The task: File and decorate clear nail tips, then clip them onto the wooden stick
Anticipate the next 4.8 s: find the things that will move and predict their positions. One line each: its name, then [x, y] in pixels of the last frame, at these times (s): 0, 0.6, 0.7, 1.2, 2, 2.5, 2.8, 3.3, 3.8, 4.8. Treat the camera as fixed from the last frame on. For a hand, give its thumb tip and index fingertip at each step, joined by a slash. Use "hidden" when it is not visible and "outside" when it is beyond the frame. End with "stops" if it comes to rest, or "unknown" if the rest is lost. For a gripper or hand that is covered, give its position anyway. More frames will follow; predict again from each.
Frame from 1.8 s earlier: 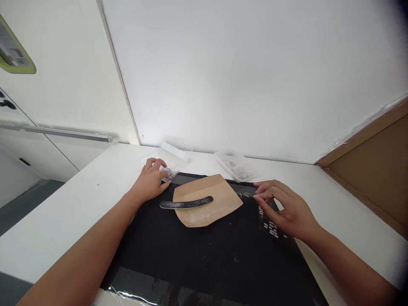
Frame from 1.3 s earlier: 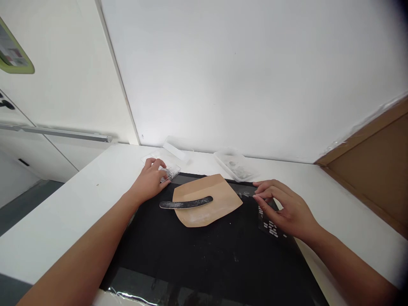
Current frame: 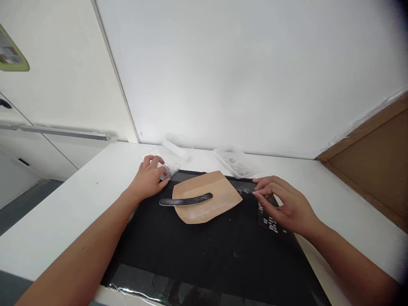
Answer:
left hand: [168, 178]/[165, 177] [170, 180]/[169, 179] [171, 181]/[171, 179] [172, 180]/[176, 180] [174, 180]/[178, 173] [173, 180]/[176, 179] [173, 181]/[175, 181] stops

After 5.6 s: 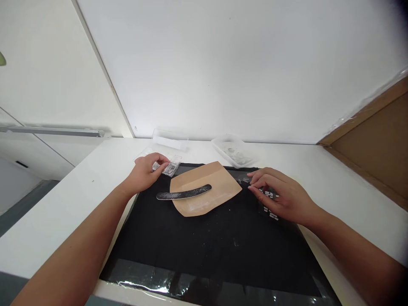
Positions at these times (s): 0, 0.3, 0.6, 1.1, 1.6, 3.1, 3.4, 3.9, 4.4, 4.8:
black curved nail file: [184, 194] [184, 194] [184, 194] [184, 194] [184, 194] [184, 194] [184, 194] [188, 202] [190, 200] [192, 198]
small clear nail tip: [249, 187] [249, 183] [248, 184] [247, 184] [248, 187] [269, 163] [262, 168] [249, 180] [247, 183] [245, 183]
left hand: [168, 163]/[168, 164] [168, 164]/[169, 165] [166, 165]/[168, 167] [163, 160]/[165, 161] [157, 155]/[159, 156] [171, 167]/[174, 169] [174, 169]/[177, 171] [193, 201]/[184, 198] [194, 204]/[183, 202] [193, 202]/[187, 199]
right hand: [252, 191]/[254, 191] [254, 187]/[251, 185] [254, 186]/[248, 184] [253, 187]/[247, 184] [251, 189]/[253, 190] [273, 161]/[269, 166] [264, 169]/[263, 171] [253, 182]/[252, 182] [252, 184]/[250, 185] [250, 185]/[248, 185]

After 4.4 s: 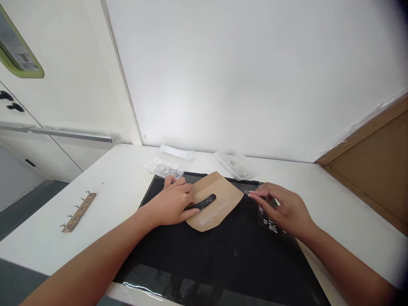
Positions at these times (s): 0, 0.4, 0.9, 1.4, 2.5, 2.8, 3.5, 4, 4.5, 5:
black curved nail file: [194, 207] [196, 206] [193, 181] [192, 181] [201, 184] [205, 194] [211, 197] stops
small clear nail tip: [249, 194] [247, 194] [247, 195] [246, 195] [245, 194] [222, 194] [225, 192] [225, 189] [218, 193] [214, 193]
left hand: [198, 211]/[188, 208] [198, 208]/[192, 206] [195, 184]/[192, 184] [197, 185]/[193, 185] [203, 186]/[211, 181] [209, 195]/[213, 208] [213, 198]/[218, 211] [215, 201]/[221, 209] [211, 201]/[219, 206] [211, 200]/[216, 207]
right hand: [253, 196]/[251, 196] [252, 196]/[250, 196] [251, 197]/[249, 197] [251, 198]/[249, 197] [249, 197]/[251, 200] [228, 196]/[233, 204] [228, 195]/[230, 201] [230, 189]/[233, 199] [223, 190]/[228, 201] [220, 189]/[226, 200]

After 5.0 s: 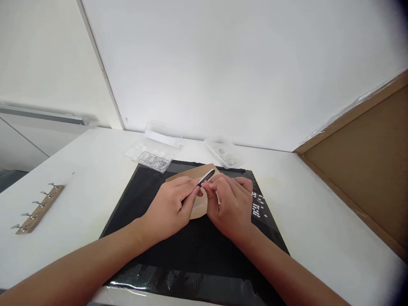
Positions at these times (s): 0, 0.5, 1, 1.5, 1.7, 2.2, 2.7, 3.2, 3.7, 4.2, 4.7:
black curved nail file: [196, 186] [198, 185] [198, 184] [199, 187] [200, 187] [199, 186] [199, 187] [201, 187] [197, 185] [182, 173] [156, 157]
small clear nail tip: [203, 183] [203, 184] [213, 176] [216, 182] [212, 184] [205, 185] [207, 184] [213, 180] [212, 182] [207, 189] [204, 187]
left hand: [200, 190]/[205, 197] [198, 191]/[208, 189] [199, 189]/[208, 192] [201, 190]/[213, 190] [202, 193]/[217, 189] [200, 193]/[215, 188] [199, 194]/[213, 189] [201, 194]/[214, 191] [198, 190]/[211, 178] [187, 176]/[192, 165] [162, 156]/[165, 148]
right hand: [210, 179]/[215, 190] [209, 178]/[214, 191] [213, 174]/[219, 182] [214, 180]/[221, 185] [215, 181]/[218, 188] [210, 182]/[213, 189] [212, 181]/[216, 186] [215, 180]/[218, 186] [213, 182]/[218, 186] [209, 187]/[216, 191] [209, 189]/[214, 195]

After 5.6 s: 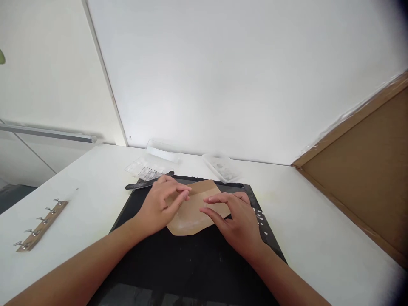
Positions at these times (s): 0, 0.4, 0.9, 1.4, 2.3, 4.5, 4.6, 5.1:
wooden stick with metal clips: [43, 226] [43, 226] [43, 226] [43, 226] [43, 226] [76, 245] [127, 271] [205, 243]
small clear nail tip: [203, 205] [200, 206] [198, 208] [198, 214] [215, 199] hidden hidden hidden
left hand: [185, 191]/[191, 193] [198, 206]/[200, 204] [200, 210]/[194, 199] [199, 208]/[188, 194] [186, 200]/[193, 204] [70, 260]/[69, 254] [112, 283]/[112, 268] [197, 244]/[189, 241]
right hand: [203, 206]/[210, 201] [203, 207]/[204, 207] [198, 211]/[208, 199] [200, 211]/[204, 214] [215, 198]/[218, 195] [220, 192]/[227, 190] [224, 190]/[230, 188] [228, 189]/[233, 187]

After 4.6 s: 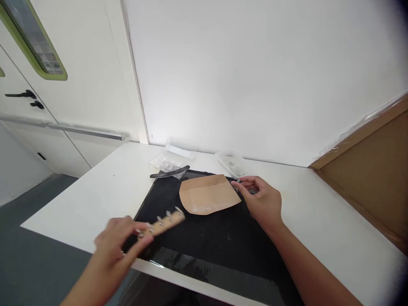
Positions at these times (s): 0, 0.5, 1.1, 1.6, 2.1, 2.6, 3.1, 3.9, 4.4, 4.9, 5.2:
wooden stick with metal clips: [161, 225] [217, 219] [216, 210] [216, 216] stops
brown paper tray: [209, 194] [213, 188] [219, 183] stops
small clear nail tip: hidden hidden [229, 188] [224, 199] [224, 201] [222, 200] [221, 201] [215, 209] [213, 211] [214, 207] [215, 206]
left hand: [149, 235]/[147, 229] [210, 220]/[203, 219] [208, 222]/[208, 214] [209, 237]/[208, 222] [204, 231]/[204, 224] [203, 229]/[202, 228] [204, 225]/[203, 226] [205, 229]/[205, 226] stops
right hand: [234, 182]/[240, 181] [238, 180]/[242, 180] [232, 189]/[235, 186] [221, 201]/[226, 196] [220, 202]/[226, 197] [220, 202]/[225, 197] [220, 202]/[223, 197] [215, 211]/[216, 206] [213, 214]/[215, 210] [216, 208]/[217, 208] [217, 206]/[218, 207]

